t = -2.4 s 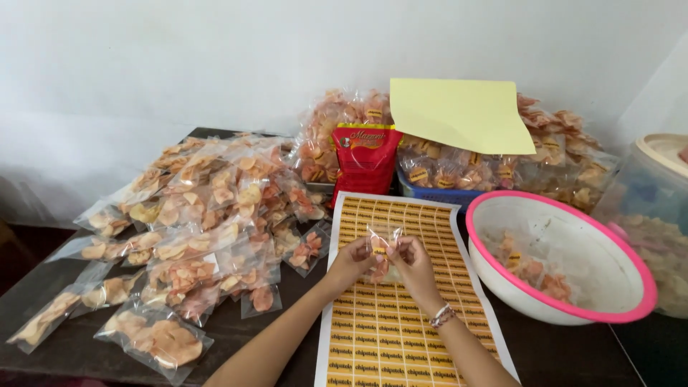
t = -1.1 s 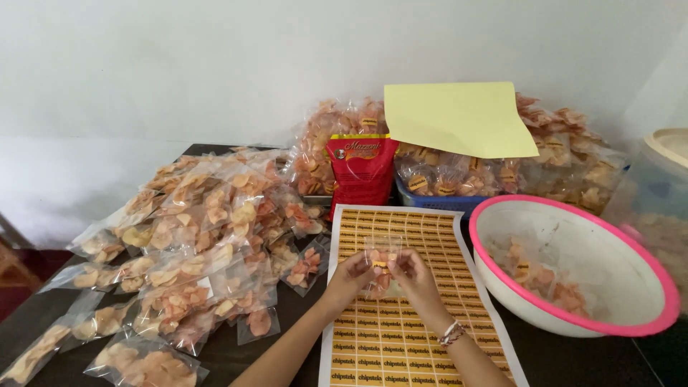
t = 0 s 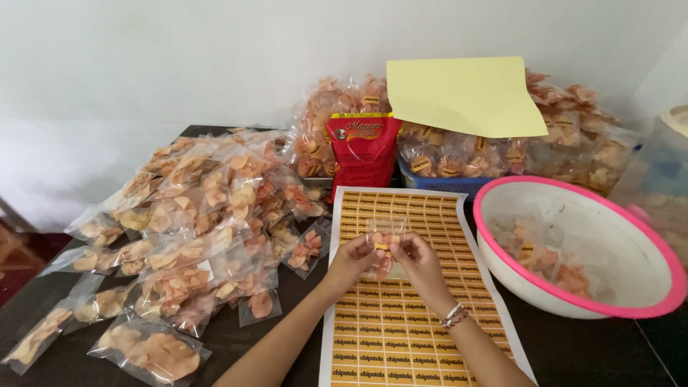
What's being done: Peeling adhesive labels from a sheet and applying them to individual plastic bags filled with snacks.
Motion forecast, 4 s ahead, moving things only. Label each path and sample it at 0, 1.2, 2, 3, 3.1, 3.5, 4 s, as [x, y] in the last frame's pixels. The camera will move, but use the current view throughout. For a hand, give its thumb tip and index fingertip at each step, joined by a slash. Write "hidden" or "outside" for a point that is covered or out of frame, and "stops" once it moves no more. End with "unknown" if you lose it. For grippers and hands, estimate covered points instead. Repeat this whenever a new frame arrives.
small clear bag of chips with yellow label: [384, 249] [381, 247] [382, 247] [472, 208] [484, 205] [540, 260] [540, 260]
left hand: [387, 253]/[386, 231] [382, 248]/[380, 229] [375, 241]/[379, 231] [333, 217]/[339, 258] [334, 215]/[333, 254] [353, 223]/[348, 251] [258, 211]/[307, 190]
right hand: [390, 245]/[391, 248] [393, 247]/[388, 245] [391, 246]/[391, 246] [474, 219]/[474, 222] [483, 219]/[478, 220] [489, 219]/[507, 207] [496, 218]/[458, 198]

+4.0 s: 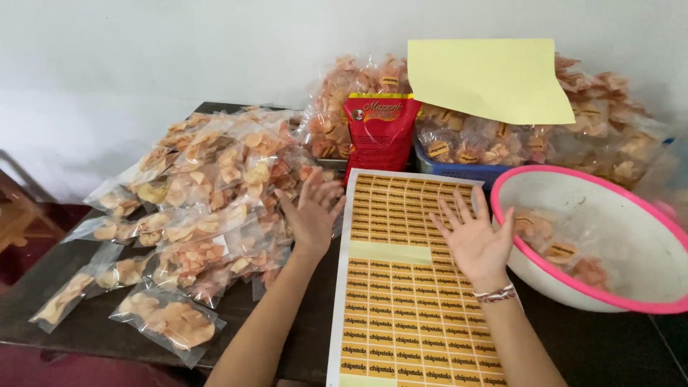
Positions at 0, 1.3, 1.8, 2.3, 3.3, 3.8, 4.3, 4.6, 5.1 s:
left hand: [274, 189]/[323, 170] [352, 207]/[334, 170] [354, 218]/[320, 235] [374, 227]/[389, 205] [359, 233]/[368, 193] [368, 247]/[373, 245] stops
right hand: [517, 206]/[477, 184] [463, 207]/[455, 218] [501, 209]/[478, 241] [454, 214]/[460, 183] [429, 237]/[419, 221] [413, 248]/[407, 241] stops

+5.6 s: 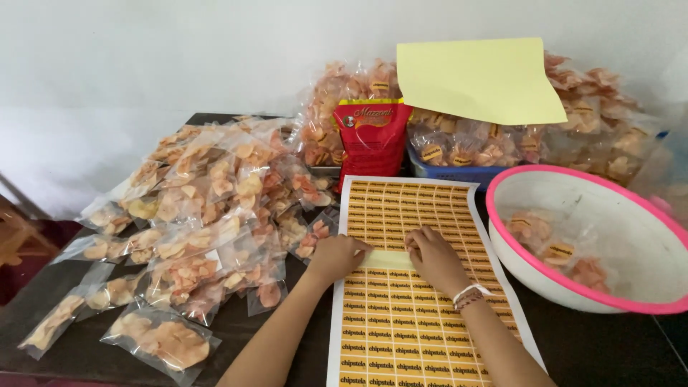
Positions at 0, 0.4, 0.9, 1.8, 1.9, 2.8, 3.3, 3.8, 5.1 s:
left hand: [363, 255]/[369, 253] [364, 255]/[370, 253] [363, 256]/[369, 253] [360, 255]/[368, 251] [358, 254]/[367, 250] [358, 257]/[363, 252] [375, 268]/[379, 266] [382, 271]/[388, 271] [383, 271]/[389, 271]
right hand: [410, 251]/[407, 247] [411, 252]/[407, 247] [410, 251]/[406, 245] [410, 251]/[406, 248] [414, 252]/[408, 248] [427, 257]/[420, 255] [423, 254]/[418, 254] [441, 252]/[434, 256] [433, 261]/[427, 253]

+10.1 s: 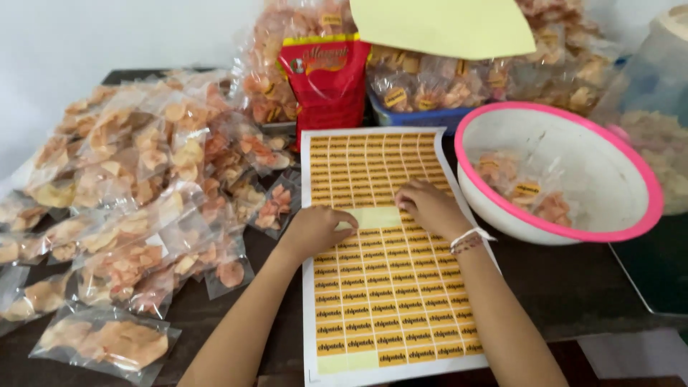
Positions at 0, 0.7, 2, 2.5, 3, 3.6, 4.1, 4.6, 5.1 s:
right hand: [402, 206]/[401, 209] [405, 205]/[399, 206] [409, 211]/[403, 209] [410, 209]/[408, 208] [412, 207]/[406, 205] [413, 207]/[404, 207] [417, 205]/[404, 199] stops

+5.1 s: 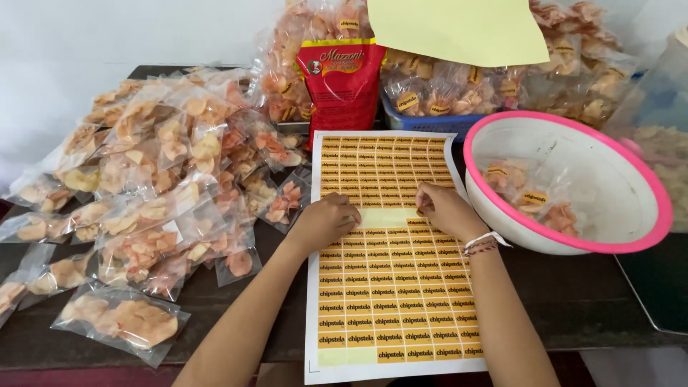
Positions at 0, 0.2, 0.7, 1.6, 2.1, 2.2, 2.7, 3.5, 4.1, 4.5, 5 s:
small clear bag of pinkish chips: [284, 202] [284, 202] [274, 197] [323, 183] [355, 191] [356, 196] [362, 209] [368, 214] [362, 221] [376, 212] [368, 194]
yellow chipstela sticker label: [419, 211] [422, 208] [417, 199] [398, 192] [388, 169] [390, 174] [392, 171] [406, 166] [395, 171] [411, 166] [393, 175]
left hand: [352, 225]/[358, 222] [351, 227]/[355, 225] [308, 193]/[300, 179] [330, 192]/[312, 145] [360, 203]/[346, 165] [363, 204]/[349, 167] [355, 191]/[351, 185] [362, 192]/[355, 197] [348, 185]/[346, 196] [370, 218]/[371, 201] [360, 200]/[359, 183]
right hand: [425, 211]/[420, 209] [427, 212]/[422, 205] [419, 210]/[415, 194] [406, 196]/[404, 184] [385, 188]/[376, 183] [380, 194]/[377, 191] [382, 192]/[385, 194] [387, 192]/[390, 195] [382, 196]/[382, 197] [397, 183]/[395, 185] [379, 190]/[382, 193]

